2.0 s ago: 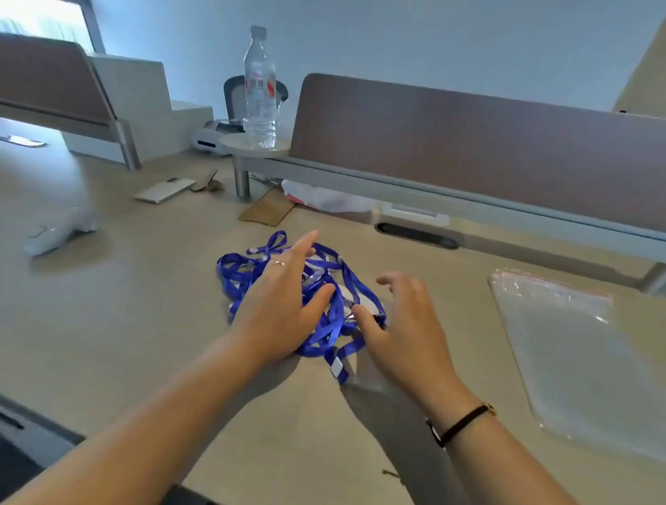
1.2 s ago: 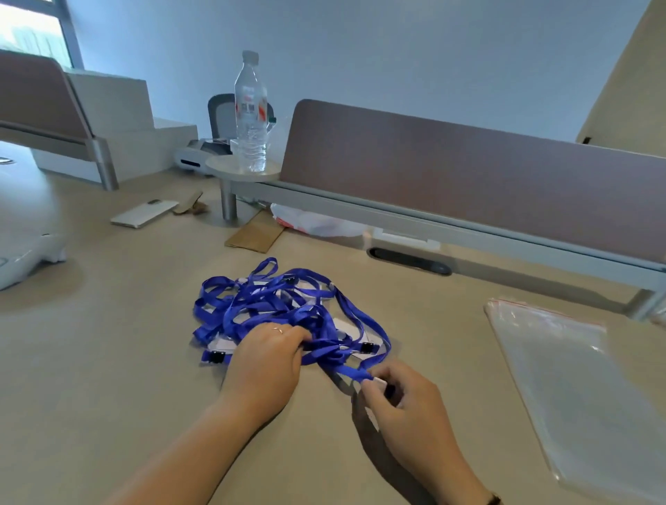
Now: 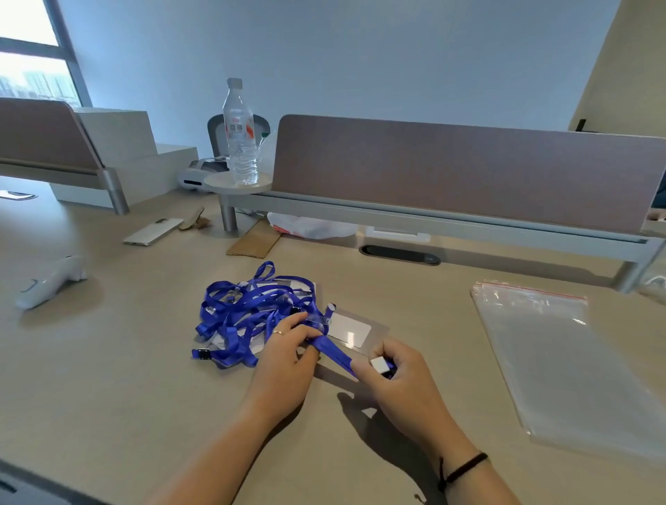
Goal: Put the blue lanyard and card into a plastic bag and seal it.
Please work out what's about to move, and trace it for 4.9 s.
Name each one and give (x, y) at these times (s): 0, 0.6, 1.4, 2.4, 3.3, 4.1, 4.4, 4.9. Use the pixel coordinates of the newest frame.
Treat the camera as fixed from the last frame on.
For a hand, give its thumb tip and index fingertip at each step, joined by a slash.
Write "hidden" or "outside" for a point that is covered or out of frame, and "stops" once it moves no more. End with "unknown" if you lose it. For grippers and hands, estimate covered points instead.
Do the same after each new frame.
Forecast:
blue lanyard: (335, 354) (347, 357) (338, 356) (329, 360) (339, 349) (340, 325) (329, 329) (340, 304)
tangled bunch of blue lanyards: (258, 315) (246, 314) (267, 308) (263, 308) (242, 320) (247, 328) (236, 327) (258, 329)
left hand: (314, 342)/(325, 332) (276, 338)/(290, 314) (280, 279)/(286, 291) (289, 323)/(290, 281) (213, 210)/(222, 209) (212, 237)/(221, 222) (184, 143)/(183, 122) (248, 244)/(259, 216)
right hand: (353, 360)/(367, 375) (350, 363)/(366, 373) (361, 361)/(370, 377) (361, 357)/(367, 380) (367, 362)/(368, 382) (348, 310)/(352, 335) (330, 311)/(335, 340) (325, 223)/(322, 248)

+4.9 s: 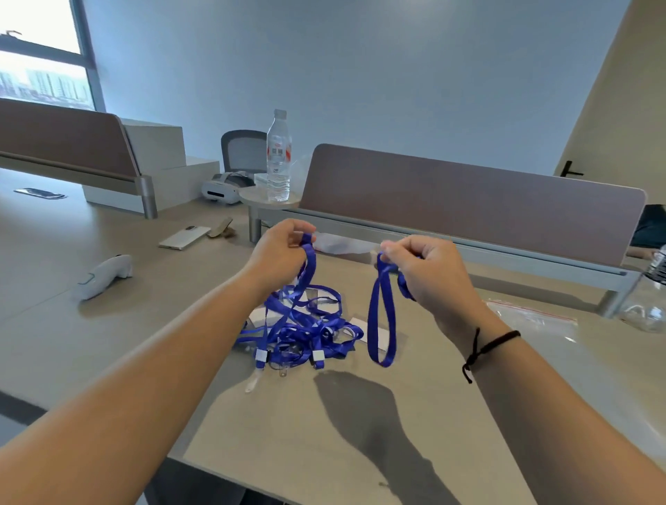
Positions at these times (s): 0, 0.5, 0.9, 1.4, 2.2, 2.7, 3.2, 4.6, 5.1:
blue lanyard: (384, 307) (364, 377) (362, 396) (400, 462) stops
tangled bunch of blue lanyards: (302, 328) (297, 317) (292, 298) stops
white card in clear holder: (373, 333) (373, 333) (373, 333) (375, 338) (406, 407) (422, 413) (402, 416) stops
clear zip plastic bag: (578, 380) (578, 380) (578, 380) (578, 380) (578, 380) (578, 380) (578, 380) (480, 360) (452, 342)
left hand: (304, 254)/(313, 231) (339, 369)/(329, 341) (313, 325)/(313, 308) (370, 347)/(375, 339) (401, 413)/(404, 408) (439, 385)/(441, 385) (507, 363)/(505, 350) (468, 324)/(474, 325) (424, 347)/(423, 333)
right hand: (385, 240)/(379, 260) (381, 408)/(387, 411) (387, 401)/(386, 389) (393, 346)/(388, 339) (440, 420)/(426, 397) (481, 422)/(470, 400) (525, 361)/(527, 357) (495, 367)/(500, 372) (488, 382)/(479, 382)

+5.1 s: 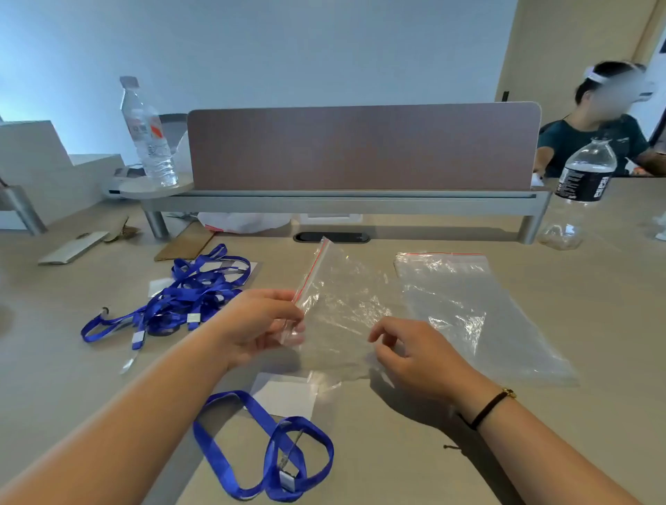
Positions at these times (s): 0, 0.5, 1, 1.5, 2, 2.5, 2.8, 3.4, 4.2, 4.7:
blue lanyard: (268, 448) (268, 448) (268, 448) (268, 448) (268, 448) (268, 448) (282, 435) (227, 380) (252, 433) (239, 437)
clear zip plastic bag: (343, 307) (333, 365) (348, 357) (347, 366) (367, 353) (351, 354) (349, 355) (346, 349) (347, 349) (338, 358)
left hand: (302, 320)/(306, 305) (309, 396)/(312, 353) (301, 361)/(310, 372) (301, 407)/(302, 366) (293, 391)/(288, 375) outside/(276, 399) (262, 435)/(258, 424) (200, 327)/(213, 329) (239, 435)/(278, 408) (230, 415)/(250, 388)
right hand: (376, 343)/(369, 344) (284, 343)/(290, 339) (305, 376)/(290, 369) (356, 333)/(351, 330) (403, 316)/(388, 310) (374, 327)/(366, 320) (370, 328)/(361, 320) (367, 320)/(358, 314) (364, 322)/(354, 317) (348, 329)/(340, 325)

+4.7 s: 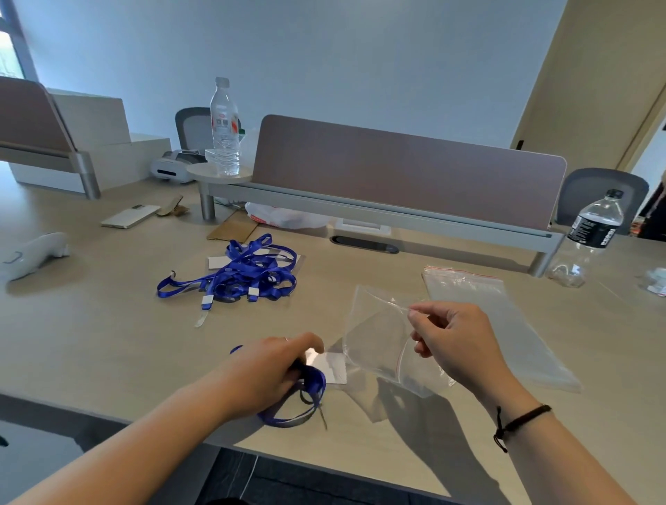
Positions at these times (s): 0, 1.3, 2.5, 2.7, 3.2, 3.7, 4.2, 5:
blue lanyard: (302, 390) (405, 346) (362, 358) (360, 356) (359, 356) (374, 351) (340, 347) (311, 342)
white card in clear holder: (329, 367) (329, 367) (233, 321) (271, 330) (342, 340) (364, 336) (319, 334) (295, 323)
clear zip plastic bag: (389, 338) (395, 335) (341, 339) (347, 336) (350, 330) (354, 322) (344, 330) (317, 279)
left hand: (302, 369)/(320, 350) (330, 306)/(355, 293) (215, 327)/(229, 300) (258, 320)/(267, 302) (326, 325)/(336, 320) (368, 337)/(347, 348) (314, 305)/(314, 303) (266, 204)/(264, 207)
right hand: (413, 311)/(404, 308) (429, 306)/(415, 302) (363, 308)/(350, 307) (368, 304)/(354, 302) (368, 293)/(354, 291) (374, 276)/(365, 279) (354, 280)/(330, 272) (394, 224)/(396, 236)

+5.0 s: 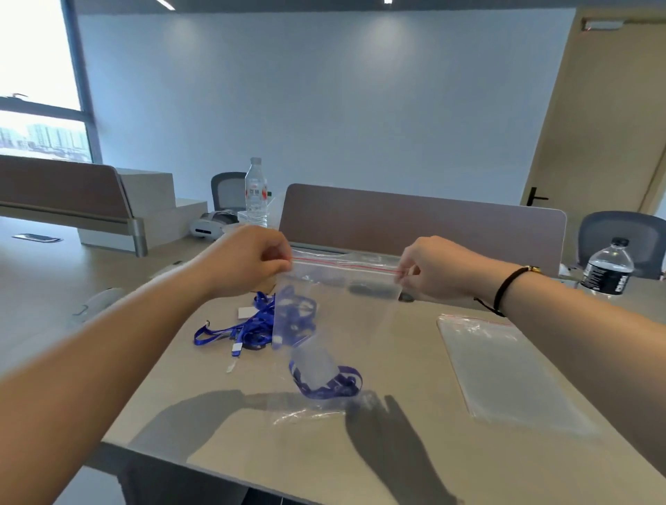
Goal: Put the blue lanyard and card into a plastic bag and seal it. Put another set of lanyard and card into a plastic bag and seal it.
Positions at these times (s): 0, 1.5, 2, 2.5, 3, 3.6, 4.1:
blue lanyard: (328, 383) (336, 402) (217, 393) (105, 361) (117, 349) stops
white card in clear holder: (314, 364) (320, 373) (216, 362) (113, 342) (122, 335) stops
clear zip plastic bag: (333, 328) (346, 323) (253, 336) (152, 323) (144, 327) (150, 324) (150, 324)
left hand: (292, 266)/(290, 269) (299, 367)/(303, 363) (200, 356)/(205, 357) (99, 335)/(98, 326) (123, 324)/(124, 318) (131, 334)/(136, 322) (253, 346)/(238, 349)
right hand: (398, 279)/(400, 289) (411, 258)/(410, 255) (329, 282)/(329, 278) (224, 283)/(225, 281) (162, 303)/(178, 286) (134, 335)/(144, 322) (268, 342)/(268, 341)

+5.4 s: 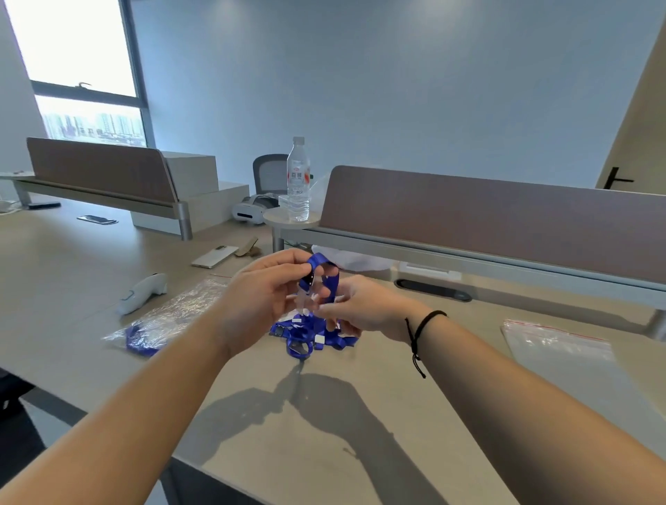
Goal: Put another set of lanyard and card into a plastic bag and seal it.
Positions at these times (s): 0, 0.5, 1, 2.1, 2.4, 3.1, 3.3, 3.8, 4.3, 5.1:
blue lanyard: (321, 281) (365, 340) (384, 401) (368, 449) (368, 449) (368, 449) (368, 449) (368, 449) (368, 449) hidden
white card in clear holder: hidden hidden (348, 307) (348, 307) (357, 308) (391, 374) (387, 394) (391, 427) (410, 425) (410, 425)
left hand: (305, 268)/(324, 270) (342, 363)/(344, 369) (351, 398)/(368, 399) (351, 349)/(353, 324) (337, 332)/(342, 320) (363, 388)/(374, 377) (374, 407)/(378, 391) (376, 438)/(379, 432) (467, 389)/(471, 386) (558, 392)/(545, 374)
right hand: (314, 311)/(313, 307) (358, 280)/(367, 287) (424, 407)/(444, 423) (370, 328)/(366, 319) (363, 314)/(363, 316) (420, 378)/(399, 371) (417, 393)/(394, 393) (420, 424)/(392, 423) (512, 385)/(501, 372) (567, 386)/(563, 386)

